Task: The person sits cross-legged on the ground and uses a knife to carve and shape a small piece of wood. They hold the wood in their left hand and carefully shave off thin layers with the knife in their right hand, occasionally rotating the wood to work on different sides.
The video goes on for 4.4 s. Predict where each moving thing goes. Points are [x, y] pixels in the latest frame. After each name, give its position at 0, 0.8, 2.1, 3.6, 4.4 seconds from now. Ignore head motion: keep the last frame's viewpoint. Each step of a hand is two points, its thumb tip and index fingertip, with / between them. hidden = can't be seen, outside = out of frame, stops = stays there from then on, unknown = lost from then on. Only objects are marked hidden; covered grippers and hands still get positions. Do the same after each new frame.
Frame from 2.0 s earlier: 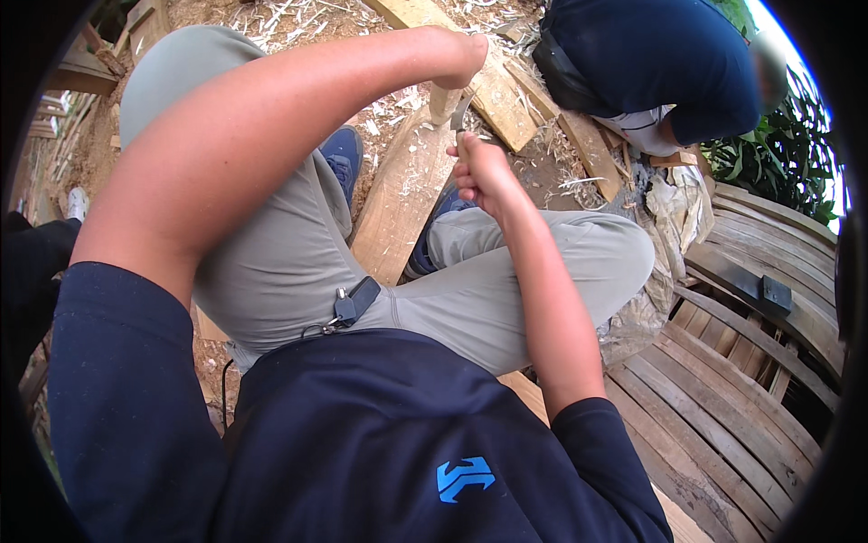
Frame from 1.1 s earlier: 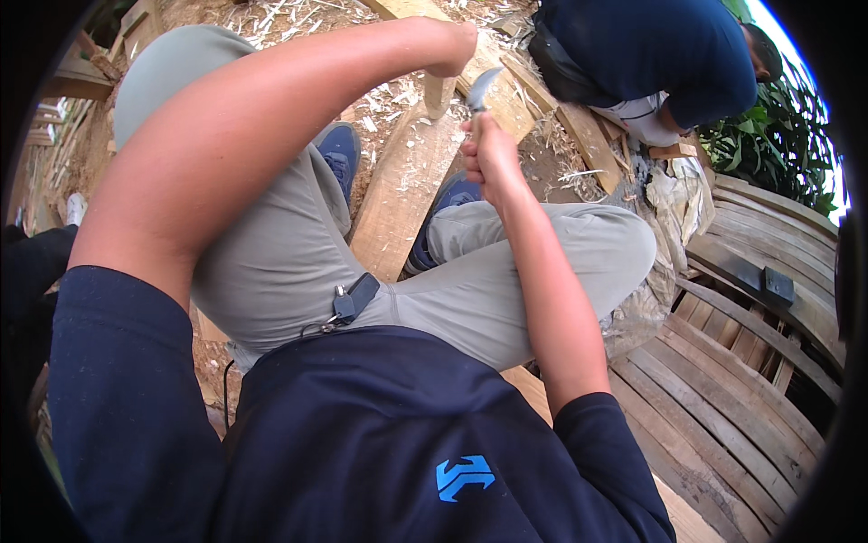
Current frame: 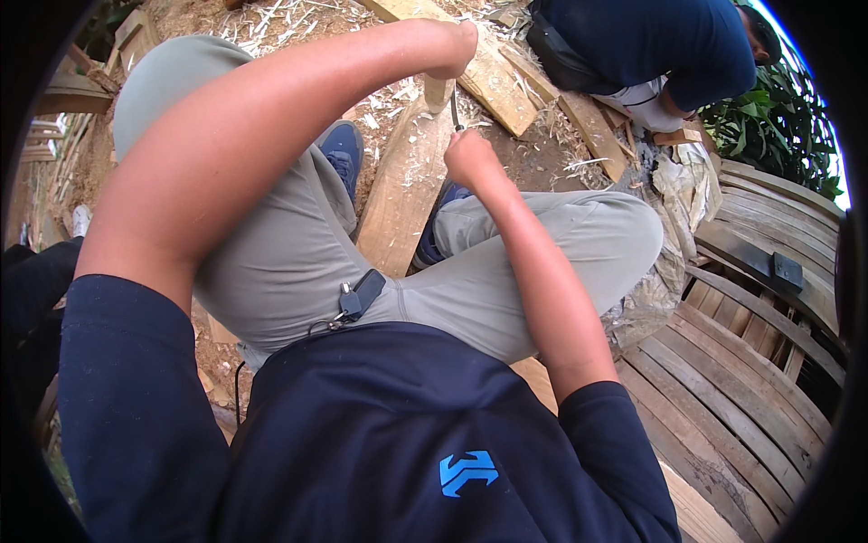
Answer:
curved knife with wooden handle: [456, 119] [442, 137] [435, 145] [456, 166] [442, 183]
small pale carved wood piece: [437, 87] [415, 112] [407, 153] [429, 204] [409, 213]
left hand: [455, 67]/[450, 44] [405, 122]/[383, 109] [414, 164]/[392, 163] [448, 213]/[418, 211] [418, 237]/[400, 222]
right hand: [456, 133]/[461, 150] [442, 173]/[439, 169] [441, 208]/[442, 181] [481, 181]/[483, 179] [461, 215]/[468, 207]

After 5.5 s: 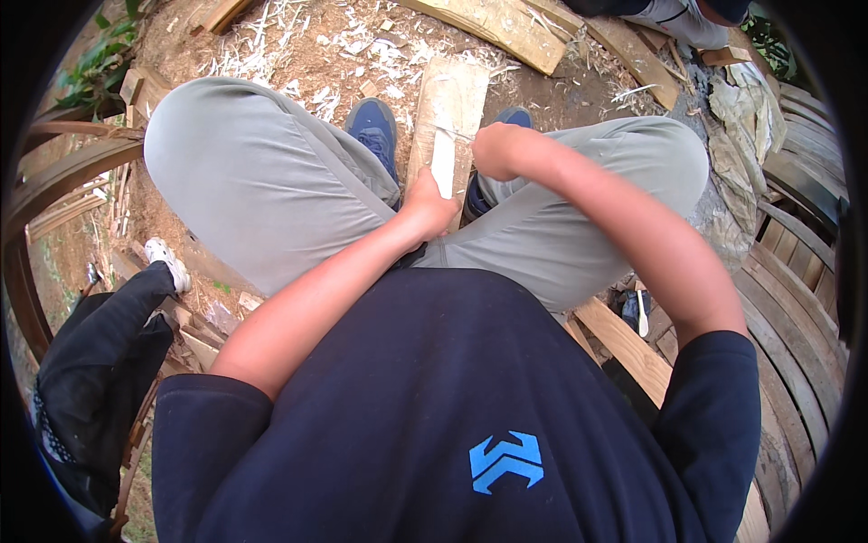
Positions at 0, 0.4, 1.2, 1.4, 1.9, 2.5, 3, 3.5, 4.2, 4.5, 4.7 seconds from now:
curved knife with wooden handle: [465, 137] [480, 101] [507, 35] [503, 64] [469, 66] [483, 75] [485, 78] [491, 79] [508, 25] [505, 42] [513, 36]
small pale carved wood piece: [442, 168] [452, 148] [450, 83] [450, 89] [445, 92] [444, 91] [438, 87] [445, 94] [447, 91] [443, 87] [445, 72]
left hand: [458, 198]/[440, 181] [457, 181]/[443, 161] [451, 89]/[447, 78] [448, 100]/[442, 85] [442, 96]/[438, 84] [440, 103]/[428, 89] [430, 99]/[417, 84] [448, 121]/[435, 95] [450, 112]/[435, 90] [443, 98]/[431, 83] [439, 84]/[426, 74]
right hand: [490, 161]/[495, 163] [491, 111]/[507, 124] [514, 61]/[516, 61] [525, 89]/[519, 87] [497, 82]/[498, 82] [510, 91]/[503, 87] [512, 94]/[510, 104] [516, 90]/[515, 90] [518, 54]/[533, 40] [518, 65]/[536, 49] [526, 61]/[540, 48]

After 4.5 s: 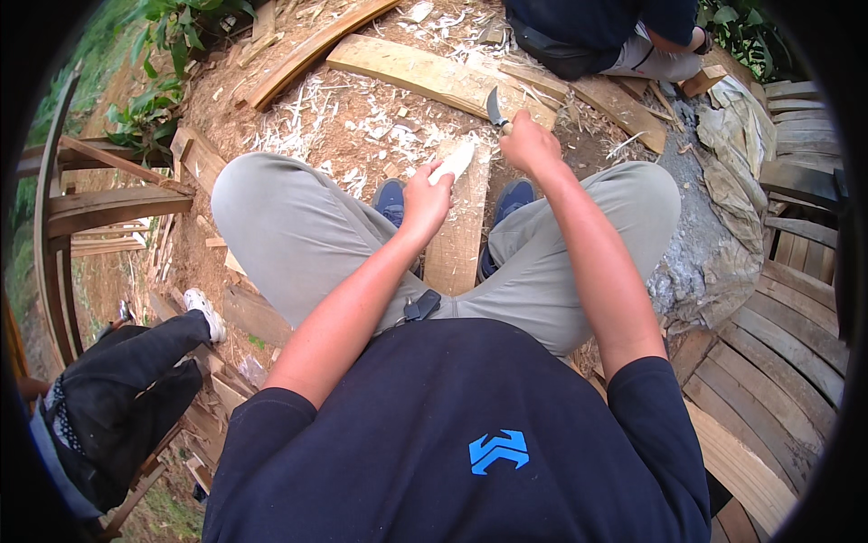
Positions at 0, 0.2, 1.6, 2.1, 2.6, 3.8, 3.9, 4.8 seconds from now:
small pale carved wood piece: [452, 166] [452, 152] [473, 168] stops

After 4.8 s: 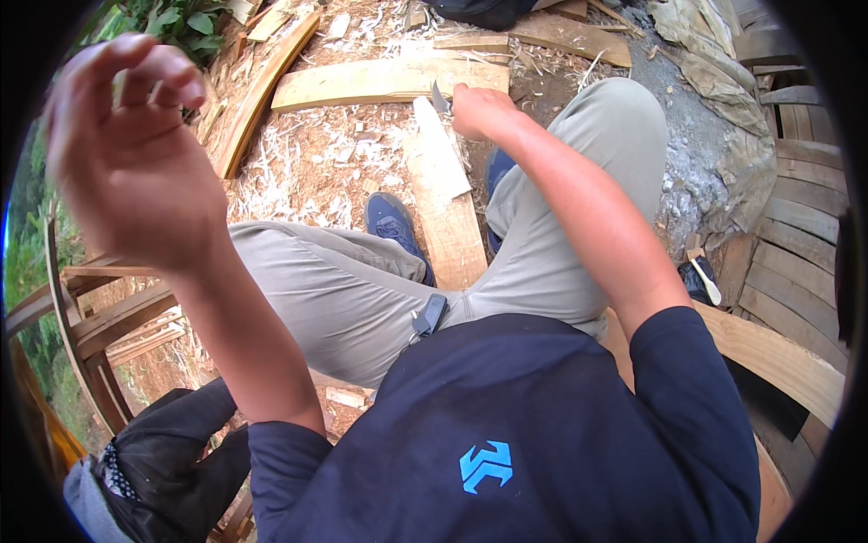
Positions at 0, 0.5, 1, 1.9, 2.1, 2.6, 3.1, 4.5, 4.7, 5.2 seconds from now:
curved knife with wooden handle: [443, 105] [443, 101] [440, 112] [432, 137] [437, 124] [443, 149] [450, 133] [445, 144] [440, 140] [443, 149]
small pale carved wood piece: [442, 148] [442, 148] [442, 148] [442, 148] [442, 148] [442, 148] [436, 175] [434, 164] stops
left hand: [60, 126]/[108, 42] [147, 44]/[165, 34] [137, 83]/[154, 76] [166, 60]/[182, 56] stops
right hand: [465, 117]/[465, 103] [458, 103]/[468, 98] [448, 116]/[464, 117] [444, 133]/[456, 127] [449, 123]/[463, 134] [451, 150]/[465, 145] [456, 139]/[469, 153] [454, 144]/[455, 159] [449, 143]/[454, 156] [451, 161]/[467, 158]

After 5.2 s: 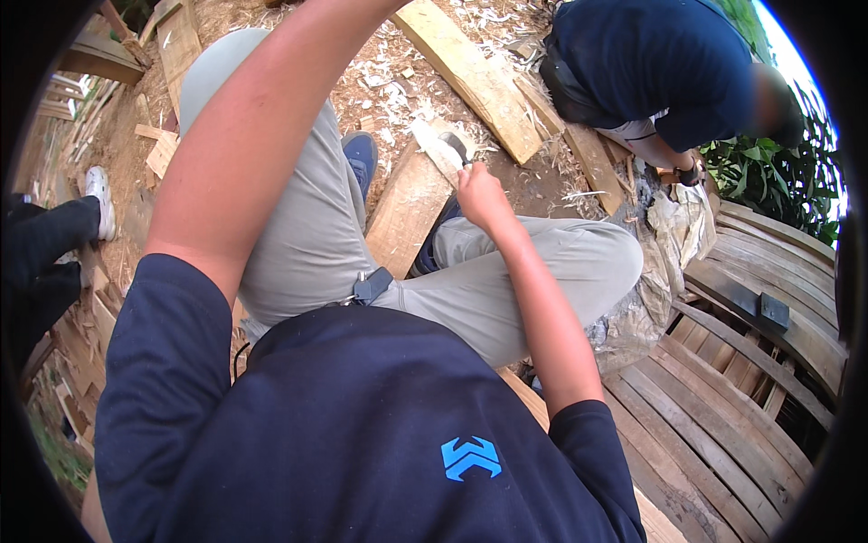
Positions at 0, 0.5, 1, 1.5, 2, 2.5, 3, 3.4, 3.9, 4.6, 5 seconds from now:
curved knife with wooden handle: [462, 155] [486, 143] [512, 119] [491, 144] [494, 136] [581, 76] outside [660, 11] [642, 31] [680, 49] [778, 176]
small pale carved wood piece: [441, 156] [458, 159] [457, 159] [446, 159] [441, 146] [479, 55] outside outside outside outside outside
left hand: outside outside outside outside outside outside outside outside [549, 21]/[545, 9] [520, 3]/outside [531, 4]/outside
right hand: [463, 169]/[471, 176] [479, 156]/[482, 168] [497, 137]/[501, 144] [487, 151]/[479, 163] [494, 147]/[488, 156] [593, 101]/[577, 109] [680, 36]/[665, 38] [656, 39]/[632, 35] [648, 72]/[632, 70] [678, 83]/[648, 64] [750, 144]/[754, 155]

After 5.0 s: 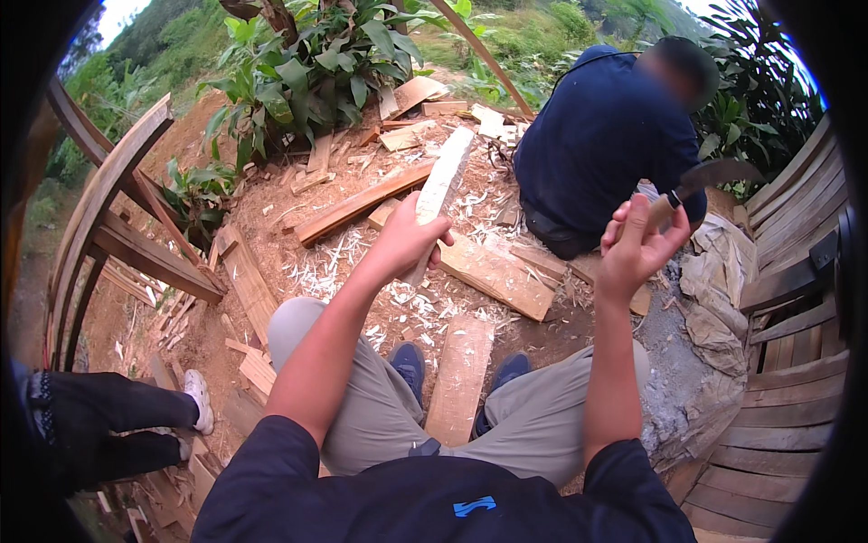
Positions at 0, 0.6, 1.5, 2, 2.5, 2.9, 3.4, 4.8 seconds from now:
curved knife with wooden handle: [686, 187] [497, 202] [502, 195] [490, 182] [511, 218] [467, 216] [496, 237] [498, 186]
small pale carved wood piece: [437, 201] [446, 200] [436, 200] [426, 191] [380, 175] [378, 186] [372, 179] [396, 201]
left hand: [448, 222]/[440, 204] [460, 227]/[450, 214] [451, 228]/[443, 209] [437, 223]/[425, 211] [403, 186]/[397, 184] [397, 196]/[396, 195] [390, 187]/[391, 188] [418, 212]/[405, 201]
right hand: [641, 196]/[660, 194] [502, 235]/[514, 227] [509, 219]/[517, 227] [501, 208]/[500, 220] [499, 235]/[507, 238] [469, 245]/[472, 239] [486, 259]/[488, 256] [503, 206]/[506, 203]

